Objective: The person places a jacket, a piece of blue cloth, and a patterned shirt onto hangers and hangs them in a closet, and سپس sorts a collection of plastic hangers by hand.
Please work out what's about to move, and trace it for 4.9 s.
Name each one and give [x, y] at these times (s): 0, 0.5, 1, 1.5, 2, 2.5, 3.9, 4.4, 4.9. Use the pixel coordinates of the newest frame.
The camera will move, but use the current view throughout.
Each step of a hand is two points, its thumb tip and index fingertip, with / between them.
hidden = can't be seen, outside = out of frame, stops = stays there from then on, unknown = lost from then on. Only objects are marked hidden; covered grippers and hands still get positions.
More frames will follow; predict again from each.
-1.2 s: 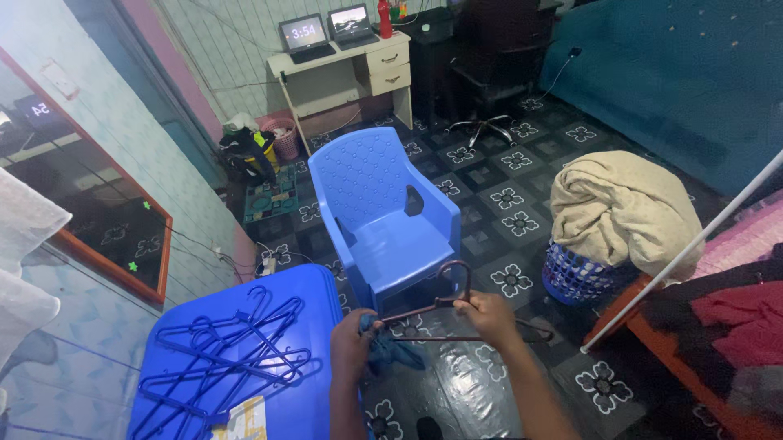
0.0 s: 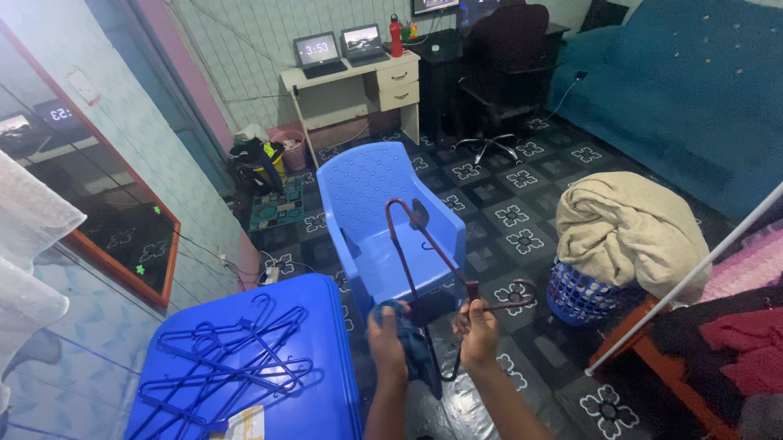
dark brown plastic hanger: [440, 288] [411, 315] [449, 277] [466, 258] [458, 342] [464, 349] [477, 291] [459, 311] [459, 319]
small blue cloth: [414, 345] [366, 318] [427, 322] [414, 332] [407, 334] [410, 337] [375, 335] [439, 319] [415, 330]
left hand: [390, 308]/[395, 303] [320, 299]/[333, 285] [437, 308]/[418, 300] [431, 333]/[419, 321] [412, 338]/[406, 320] [402, 313]/[394, 305] [345, 312]/[345, 306] [447, 318]/[430, 296] [431, 330]/[421, 316]
right hand: [479, 303]/[464, 313] [451, 308]/[445, 322] [492, 293]/[472, 305] [493, 293]/[477, 295] [437, 331]/[441, 318] [442, 321]/[445, 321] [483, 299]/[488, 301] [473, 310]/[469, 316] [484, 315]/[480, 318]

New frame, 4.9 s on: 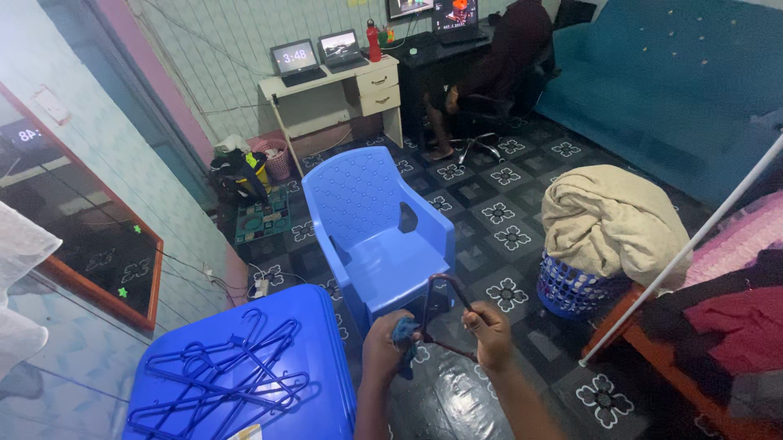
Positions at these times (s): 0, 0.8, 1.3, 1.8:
dark brown plastic hanger: [447, 320] [457, 312] [439, 325] [419, 338]
small blue cloth: [404, 335] [373, 342] [381, 349] [395, 333]
left hand: [420, 333]/[409, 320] [351, 320]/[348, 311] [373, 315]/[367, 314] [389, 318]/[395, 310]
right hand: [471, 315]/[467, 318] [486, 299]/[480, 306] [477, 300]/[498, 288] [419, 338]/[410, 327]

